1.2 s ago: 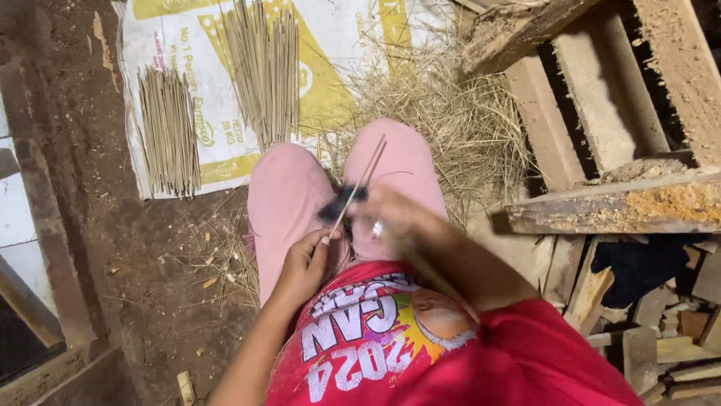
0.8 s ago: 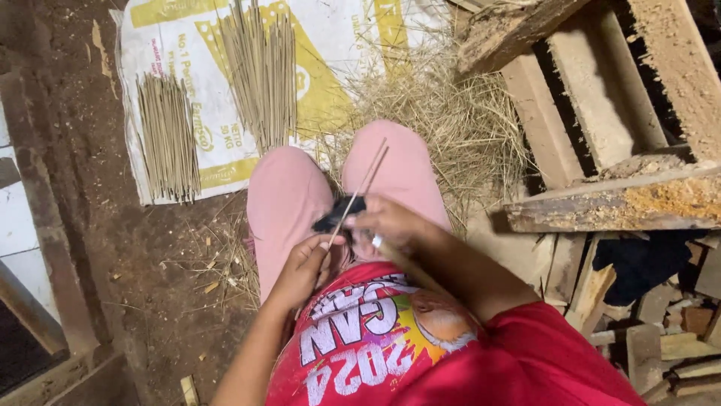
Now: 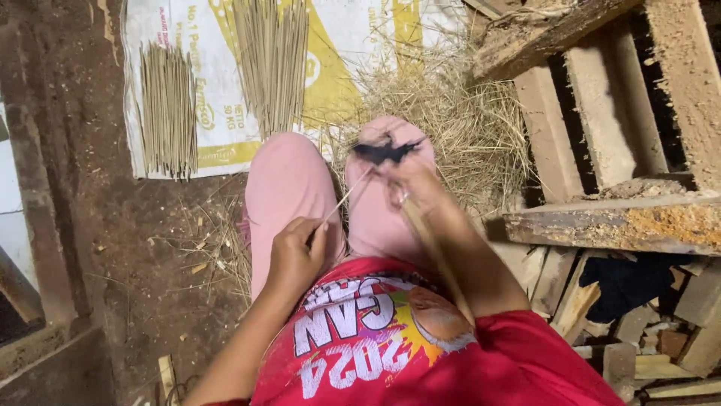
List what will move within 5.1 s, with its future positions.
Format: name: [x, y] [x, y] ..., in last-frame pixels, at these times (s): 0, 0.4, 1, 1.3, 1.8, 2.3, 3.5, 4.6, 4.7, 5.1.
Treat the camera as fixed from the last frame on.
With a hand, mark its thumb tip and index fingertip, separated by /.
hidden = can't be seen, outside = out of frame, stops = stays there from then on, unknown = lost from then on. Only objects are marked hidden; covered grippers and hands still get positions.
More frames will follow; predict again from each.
knife with long wooden handle: [426, 237] [412, 257] [453, 219] [408, 235] [402, 262] [394, 256] [397, 186] [288, 90] [294, 93] [270, 80]
thin bamboo stick: [336, 210] [317, 225] [317, 220] [316, 218] [355, 178] [353, 176] [269, 204] hidden hidden hidden
left hand: [324, 228]/[325, 226] [326, 221]/[323, 221] [295, 205]/[294, 210] [327, 215]/[332, 215] [319, 229]/[327, 231] [321, 216]/[322, 214] [236, 257]/[241, 247] [176, 129]/[151, 122] [179, 129]/[162, 125] [171, 128]/[160, 117]
right hand: [382, 167]/[377, 133] [349, 184]/[351, 175] [439, 133]/[433, 134] [382, 147]/[347, 155] [333, 202]/[331, 197] [339, 207]/[330, 196] [359, 109]/[361, 117] [295, 15]/[307, 24] [313, 19]/[324, 23] [323, 47]/[340, 51]

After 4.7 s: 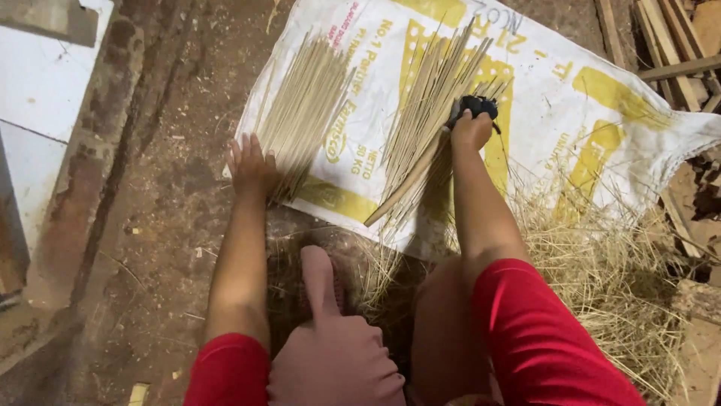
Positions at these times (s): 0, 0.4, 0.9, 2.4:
left hand: [271, 152]/[253, 136] [267, 150]/[259, 130] [454, 336]/[456, 272] [531, 304]/[542, 273]
right hand: [467, 111]/[474, 119] [479, 157]/[491, 167] [630, 317]/[617, 319] [547, 307]/[549, 300]

